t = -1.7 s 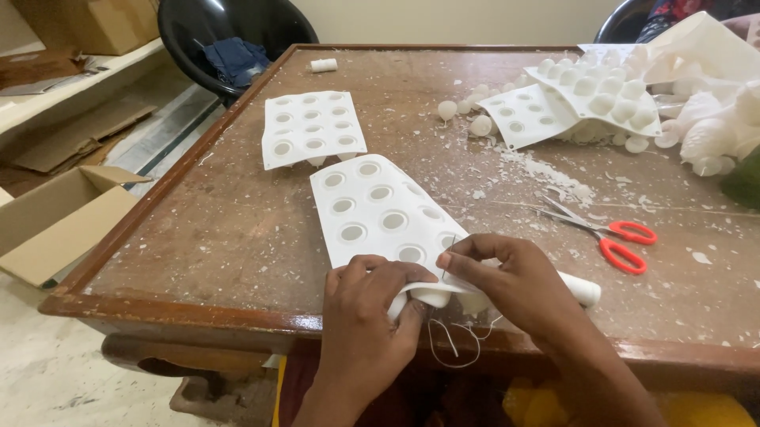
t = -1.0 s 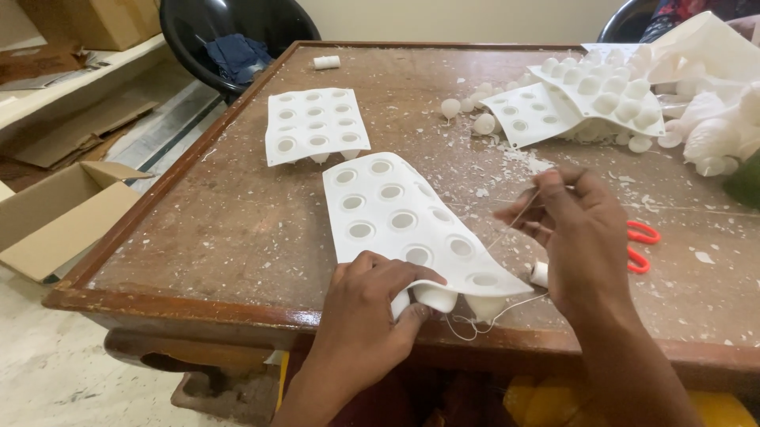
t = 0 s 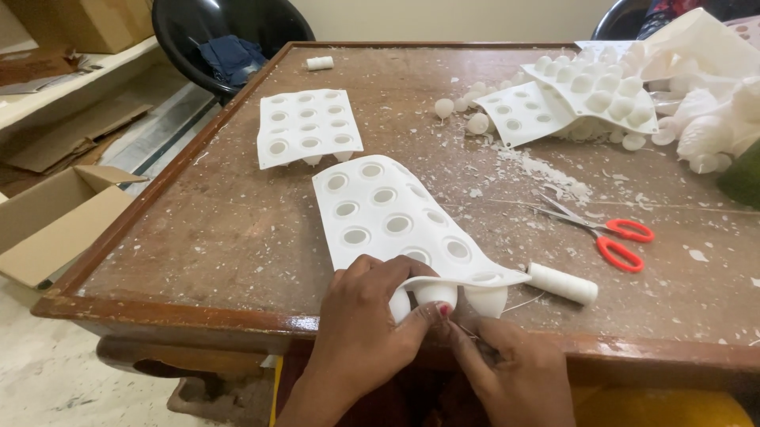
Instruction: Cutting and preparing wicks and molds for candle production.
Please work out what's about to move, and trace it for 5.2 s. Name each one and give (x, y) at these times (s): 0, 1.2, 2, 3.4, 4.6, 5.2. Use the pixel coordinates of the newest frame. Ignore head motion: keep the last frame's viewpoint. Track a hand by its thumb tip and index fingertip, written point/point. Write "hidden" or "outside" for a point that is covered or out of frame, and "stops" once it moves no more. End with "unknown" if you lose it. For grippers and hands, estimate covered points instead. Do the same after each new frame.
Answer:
white silicone candle mold: (398, 227) (398, 234) (399, 235) (399, 231) (407, 222) (404, 185)
red-handled scissors: (602, 231) (602, 231) (613, 239) (620, 245) (626, 251) (564, 373)
thin metal needle: (469, 333) hidden hidden (498, 377) hidden hidden
white wick thread: (465, 332) (471, 346) (471, 346) (463, 346) (443, 316) (443, 316)
left hand: (440, 304)/(428, 283) (453, 344)/(434, 294) (444, 336)/(425, 283) (441, 316)/(420, 311) (450, 282)/(432, 267) (445, 229)/(432, 223)
right hand: (451, 332)/(463, 323) (531, 345)/(537, 338) (615, 262)/(640, 250) (471, 361)/(480, 354) (627, 267)/(650, 254) (602, 383)/(539, 373)

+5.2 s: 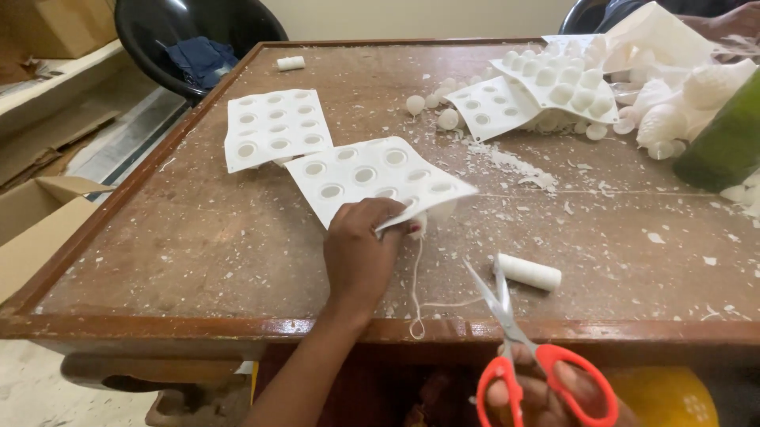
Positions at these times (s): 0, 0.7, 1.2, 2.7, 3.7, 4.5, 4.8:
white silicone candle mold: (374, 180) (371, 184) (371, 181) (321, 207) (316, 213) stops
red-handled scissors: (522, 351) (459, 294) (445, 282) (553, 252) (587, 270) stops
thin metal needle: hidden hidden hidden hidden (452, 213) (473, 202) (481, 198)
white wick thread: (418, 314) (418, 314) (418, 314) (418, 314) (439, 301) (427, 306) (422, 306)
left hand: (414, 221)/(402, 216) (389, 224)/(384, 205) (393, 223)/(390, 205) (316, 275)/(345, 264) (411, 274)/(404, 277) (439, 270)/(428, 255) (424, 264)/(422, 260)
right hand: (564, 360)/(508, 355) (501, 292)/(443, 305) (476, 276)/(454, 281) (560, 254)/(544, 243) (448, 233)/(445, 228) (437, 253)/(440, 269) (468, 221)/(454, 238)

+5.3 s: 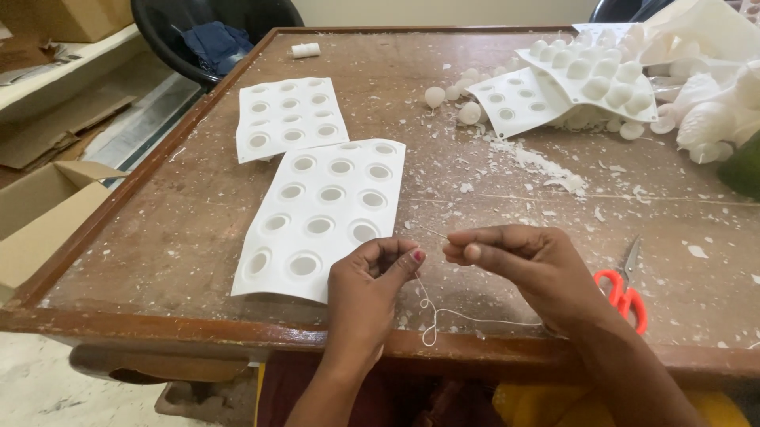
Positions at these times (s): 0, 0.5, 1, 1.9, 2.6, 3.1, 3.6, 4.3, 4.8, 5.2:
thin metal needle: (442, 240) (435, 254) (433, 253) (431, 256) (434, 258) stops
right hand: (477, 253)/(458, 236) (453, 269)/(447, 256) (453, 271)/(446, 260) (452, 274)/(445, 259) (452, 272)/(447, 259) (453, 271)/(448, 258) (457, 263)/(451, 251) stops

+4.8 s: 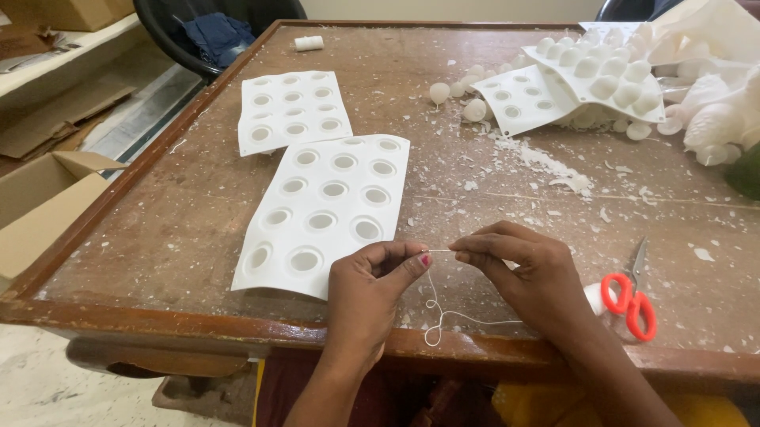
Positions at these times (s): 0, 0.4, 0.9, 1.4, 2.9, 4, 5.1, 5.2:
thin metal needle: (441, 249) (442, 250) (441, 250) (441, 250) (454, 226) hidden (437, 260) (437, 261)
white wick thread: (439, 313) (439, 313) (441, 315) (440, 316) (445, 327) (449, 335) (447, 312) (447, 313)
left hand: (428, 260)/(424, 253) (428, 261)/(424, 253) (428, 261)/(424, 254) (428, 262)/(424, 252) (439, 269)/(423, 244) (455, 281)/(444, 267) (424, 256)/(423, 251) (424, 257)/(423, 250)
right hand: (464, 259)/(456, 246) (465, 258)/(456, 247) (468, 259)/(456, 245) (468, 258)/(456, 245) (462, 260)/(445, 242) (458, 272)/(460, 268) (451, 278)/(453, 268) (451, 278)/(453, 268)

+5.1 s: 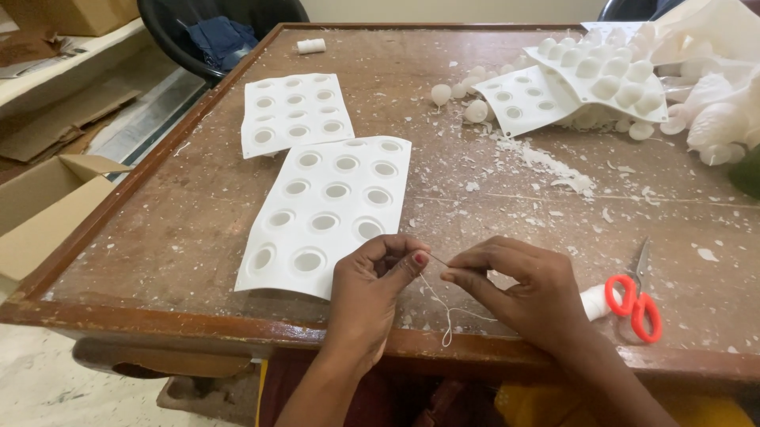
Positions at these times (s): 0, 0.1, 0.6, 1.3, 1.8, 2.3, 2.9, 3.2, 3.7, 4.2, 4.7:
thin metal needle: (438, 260) (438, 260) (437, 261) (439, 263) (440, 262) (441, 259) (440, 260) (444, 263) (457, 245) hidden hidden
white wick thread: (448, 311) (447, 311) (447, 312) (450, 314) (460, 324) (464, 323) (460, 327) (480, 372) (480, 372) (489, 382) (439, 290)
left hand: (425, 256)/(424, 250) (425, 256)/(424, 250) (425, 256)/(424, 250) (428, 259)/(427, 252) (410, 241)/(427, 249) (410, 243)/(416, 247) (423, 257)/(425, 255) (428, 260)/(423, 254) (418, 247)/(415, 237) (414, 244)/(416, 241) (448, 252)/(453, 258)
right hand: (452, 278)/(454, 268) (452, 277)/(454, 267) (452, 278)/(454, 268) (452, 281)/(454, 269) (453, 278)/(456, 268) (455, 274)/(458, 268) (452, 275)/(458, 268) (455, 275)/(460, 268) (481, 273)/(456, 265) (511, 365)/(501, 347) (450, 231)/(456, 227)

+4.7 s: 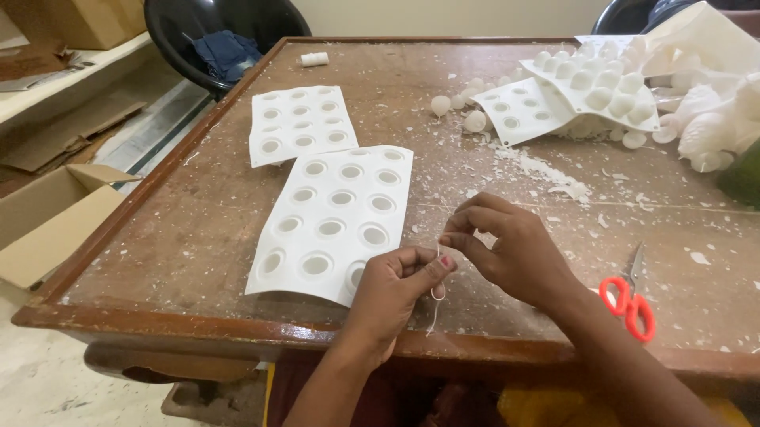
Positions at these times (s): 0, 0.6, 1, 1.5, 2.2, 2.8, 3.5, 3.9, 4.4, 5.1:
thin metal needle: hidden hidden hidden hidden (470, 292) (449, 257) (444, 247) (441, 247) hidden hidden
white wick thread: (437, 297) (501, 229) (488, 280) (470, 307) (438, 259) (451, 293) (454, 306) (452, 308) (455, 306) (452, 297)
left hand: (446, 259)/(452, 265) (424, 252)/(432, 263) (412, 245)/(424, 255) (412, 242)/(424, 251) (434, 261)/(432, 257) (436, 261)/(418, 236) (440, 276)/(426, 238) (442, 274)/(433, 242) (442, 273)/(437, 260) (428, 266)/(425, 260)
right hand: (448, 240)/(454, 235) (568, 198)/(576, 206) (498, 224)/(505, 216) (466, 311)/(464, 302) (451, 262)/(444, 261) (453, 264)/(445, 237) (450, 278)/(434, 266) (444, 272)/(442, 273) (443, 261)/(444, 263) (453, 255)/(448, 252)

